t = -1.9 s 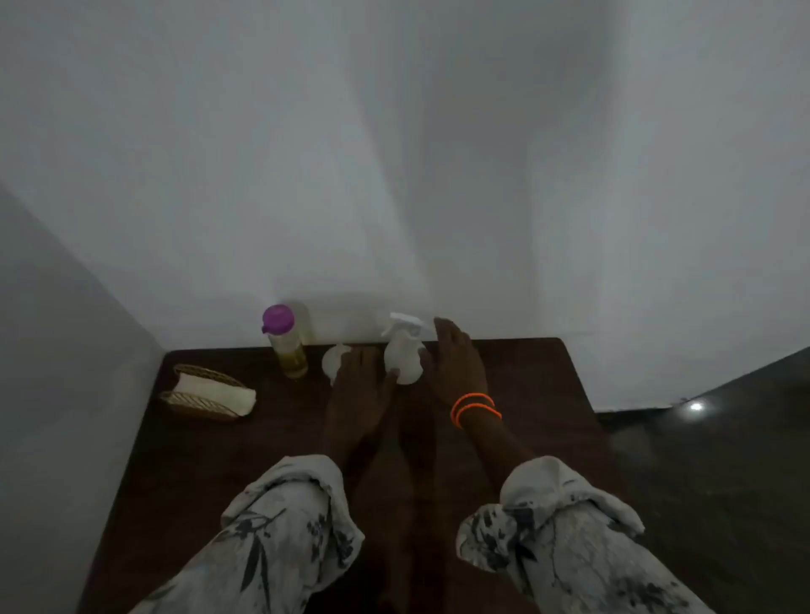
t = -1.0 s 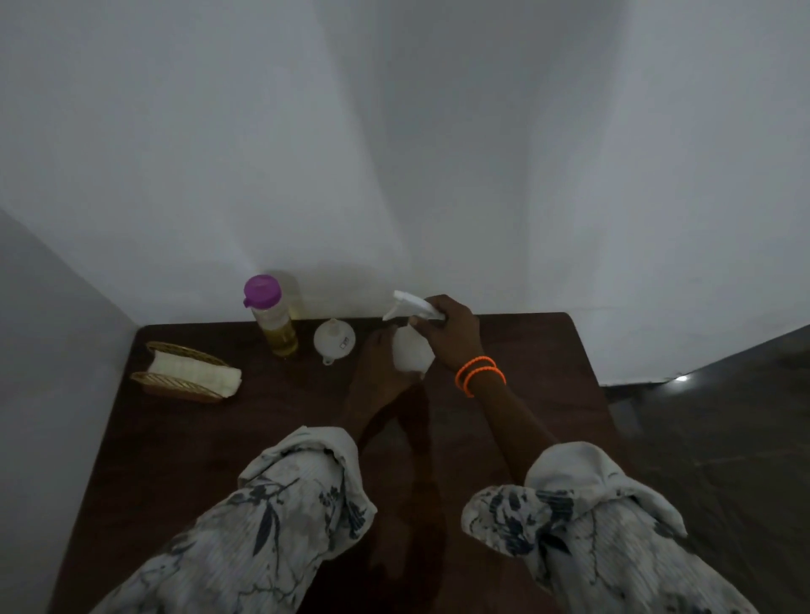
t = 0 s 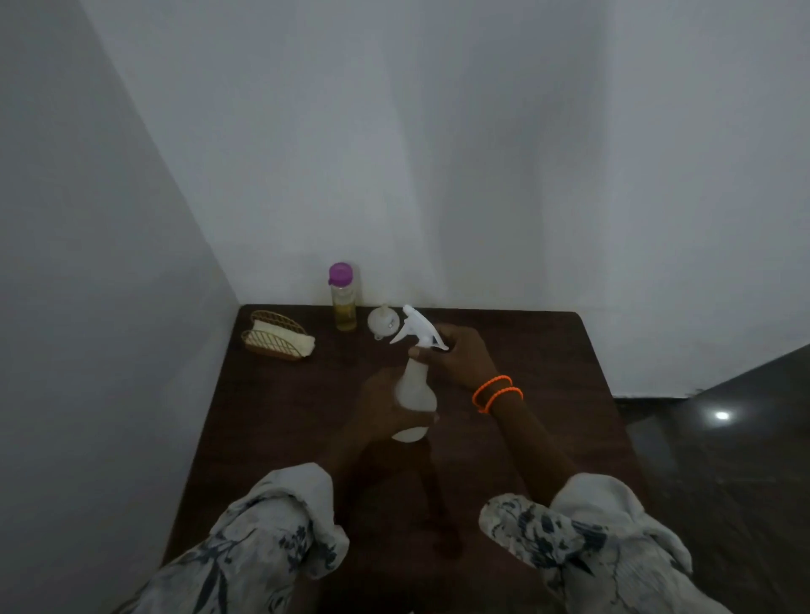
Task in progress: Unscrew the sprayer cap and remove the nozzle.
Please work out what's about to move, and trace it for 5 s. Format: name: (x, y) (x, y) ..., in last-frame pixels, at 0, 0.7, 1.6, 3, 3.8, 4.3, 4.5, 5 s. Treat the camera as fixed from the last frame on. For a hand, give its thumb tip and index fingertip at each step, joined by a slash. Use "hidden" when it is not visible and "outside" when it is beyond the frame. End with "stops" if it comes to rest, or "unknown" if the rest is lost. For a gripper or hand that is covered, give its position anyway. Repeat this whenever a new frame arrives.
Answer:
translucent white spray bottle body: (414, 404) (411, 406) (407, 413) (405, 419) (411, 415) (408, 412) stops
white trigger nozzle with tube: (419, 328) (407, 329) (411, 339) (410, 350) (416, 343) (413, 339) (409, 339) (405, 339)
left hand: (437, 417)/(412, 377) (435, 416)/(407, 372) (430, 429)/(410, 384) (428, 437)/(410, 382) (436, 433)/(415, 382) (425, 429)/(411, 380) (417, 428)/(408, 377) (428, 429)/(407, 379)
right hand: (413, 354)/(422, 349) (396, 362)/(410, 357) (406, 365)/(414, 351) (408, 379)/(412, 358) (413, 371)/(418, 341) (418, 368)/(417, 345) (415, 368)/(416, 341) (409, 368)/(412, 339)

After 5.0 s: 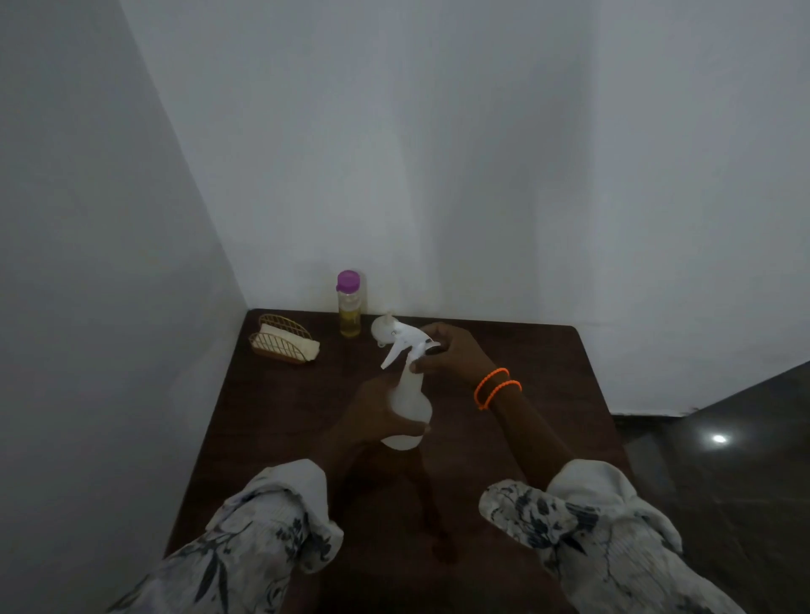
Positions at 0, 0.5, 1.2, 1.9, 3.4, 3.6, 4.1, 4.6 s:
translucent white spray bottle body: (408, 413) (406, 410) (406, 406) (409, 406) (387, 407) (388, 410) (391, 420) (394, 425)
white trigger nozzle with tube: (411, 341) (410, 337) (414, 328) (441, 280) (487, 271) (466, 312) (436, 394) (431, 414)
left hand: (431, 429)/(411, 381) (428, 426)/(410, 382) (428, 424)/(407, 379) (427, 431)/(404, 381) (401, 433)/(382, 387) (400, 436)/(384, 391) (406, 446)/(386, 398) (409, 453)/(388, 396)
right hand: (414, 369)/(417, 343) (419, 361)/(417, 338) (414, 356)/(419, 333) (437, 307)/(447, 298) (474, 285)/(483, 288) (459, 328)/(467, 326) (435, 411)/(446, 405) (425, 422)/(446, 421)

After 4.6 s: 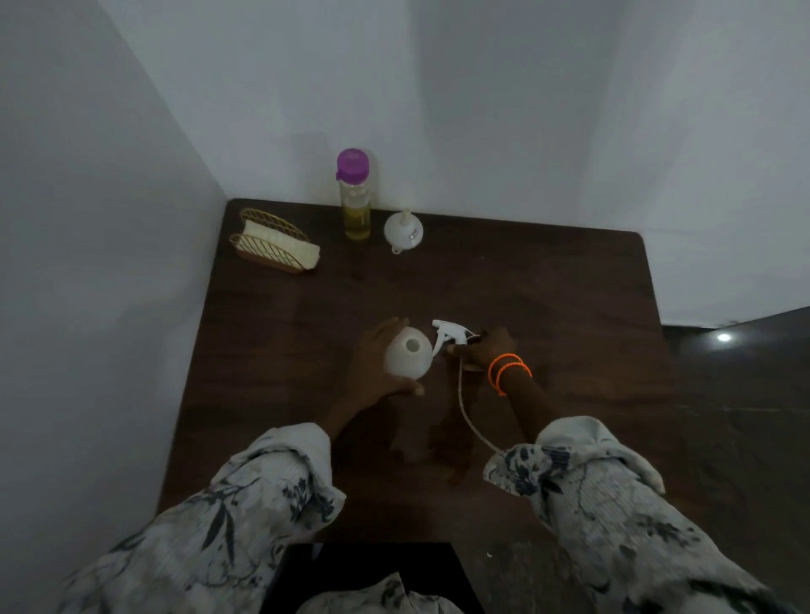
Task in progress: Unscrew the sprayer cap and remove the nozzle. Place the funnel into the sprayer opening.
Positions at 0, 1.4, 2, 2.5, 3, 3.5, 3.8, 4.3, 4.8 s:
white funnel: (404, 230) (401, 227) (420, 234) (440, 258) (415, 303) (414, 325) (410, 329) stops
left hand: (427, 391)/(403, 321) (403, 249)/(398, 240) (402, 236)/(401, 242) (405, 259)/(410, 248) (379, 297)/(383, 278) (381, 326)/(378, 307) (377, 328)/(378, 309) (366, 329)/(364, 309) (346, 256)/(341, 243)
right hand: (446, 350)/(470, 347) (412, 239)/(413, 238) (438, 222)/(438, 241) (481, 234)/(459, 269) (442, 296)/(442, 302) (439, 322)/(436, 326) (436, 330)/(434, 333) (441, 320)/(435, 333) (402, 252)/(408, 263)

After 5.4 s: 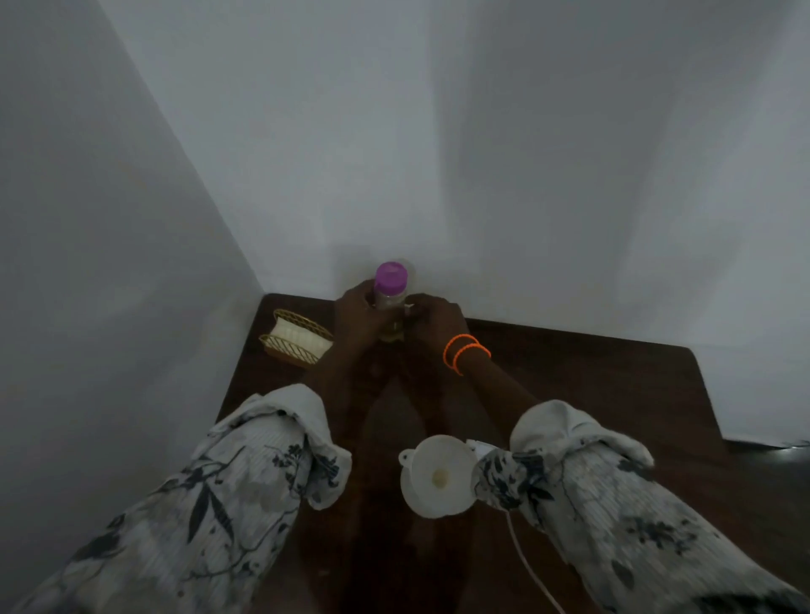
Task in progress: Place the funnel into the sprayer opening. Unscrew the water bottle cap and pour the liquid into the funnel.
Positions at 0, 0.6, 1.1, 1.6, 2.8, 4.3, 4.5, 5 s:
clear bottle of yellow liquid: (391, 311) (429, 310) (510, 339) (518, 403) (523, 397) (505, 437) (503, 439) (508, 445)
purple bottle cap: (391, 277) (418, 246) (518, 237) (565, 312) (546, 294) (517, 375) (522, 361) (505, 360)
left hand: (413, 311)/(392, 293) (448, 295)/(429, 276) (519, 252)/(505, 208) (570, 309)/(559, 249) (471, 262)/(476, 246) (532, 404)/(519, 262) (505, 367)/(519, 266) (534, 381)/(530, 279)
right hand: (402, 329)/(407, 308) (410, 331)/(430, 283) (493, 362)/(501, 307) (525, 428)/(506, 366) (511, 425)/(522, 360) (490, 479)/(508, 403) (486, 477)/(504, 409) (490, 500)/(504, 409)

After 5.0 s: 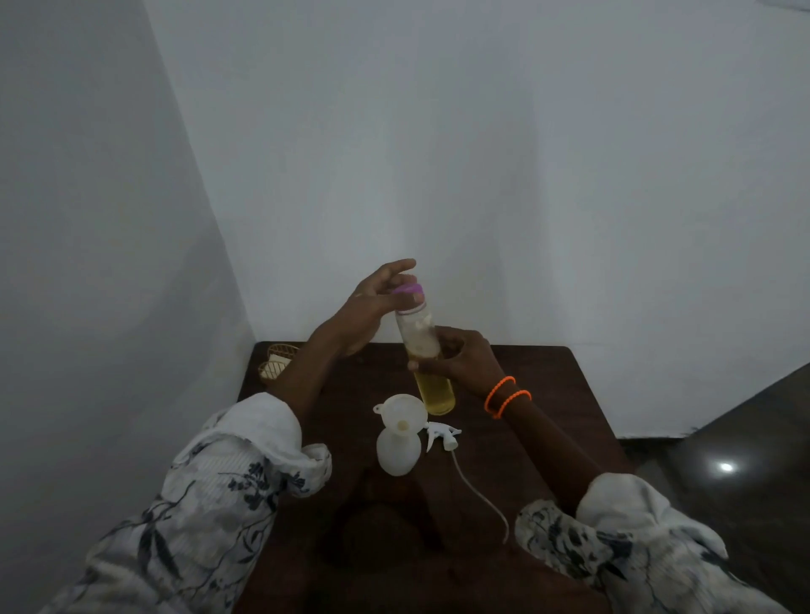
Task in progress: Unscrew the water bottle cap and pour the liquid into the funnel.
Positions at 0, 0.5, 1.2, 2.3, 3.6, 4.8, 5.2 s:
clear bottle of yellow liquid: (425, 357) (431, 357) (437, 362) (463, 396) (463, 395) (467, 390) (467, 390)
purple bottle cap: (408, 292) (409, 294) (390, 298) (352, 426) stops
left hand: (421, 300)/(418, 268) (433, 295)/(425, 275) (402, 282)/(400, 276) (378, 399)/(372, 409) (376, 408)/(373, 412) stops
right hand: (414, 364)/(419, 336) (417, 366)/(429, 332) (425, 379)/(435, 346) (465, 417)/(462, 378) (472, 414)/(459, 379) stops

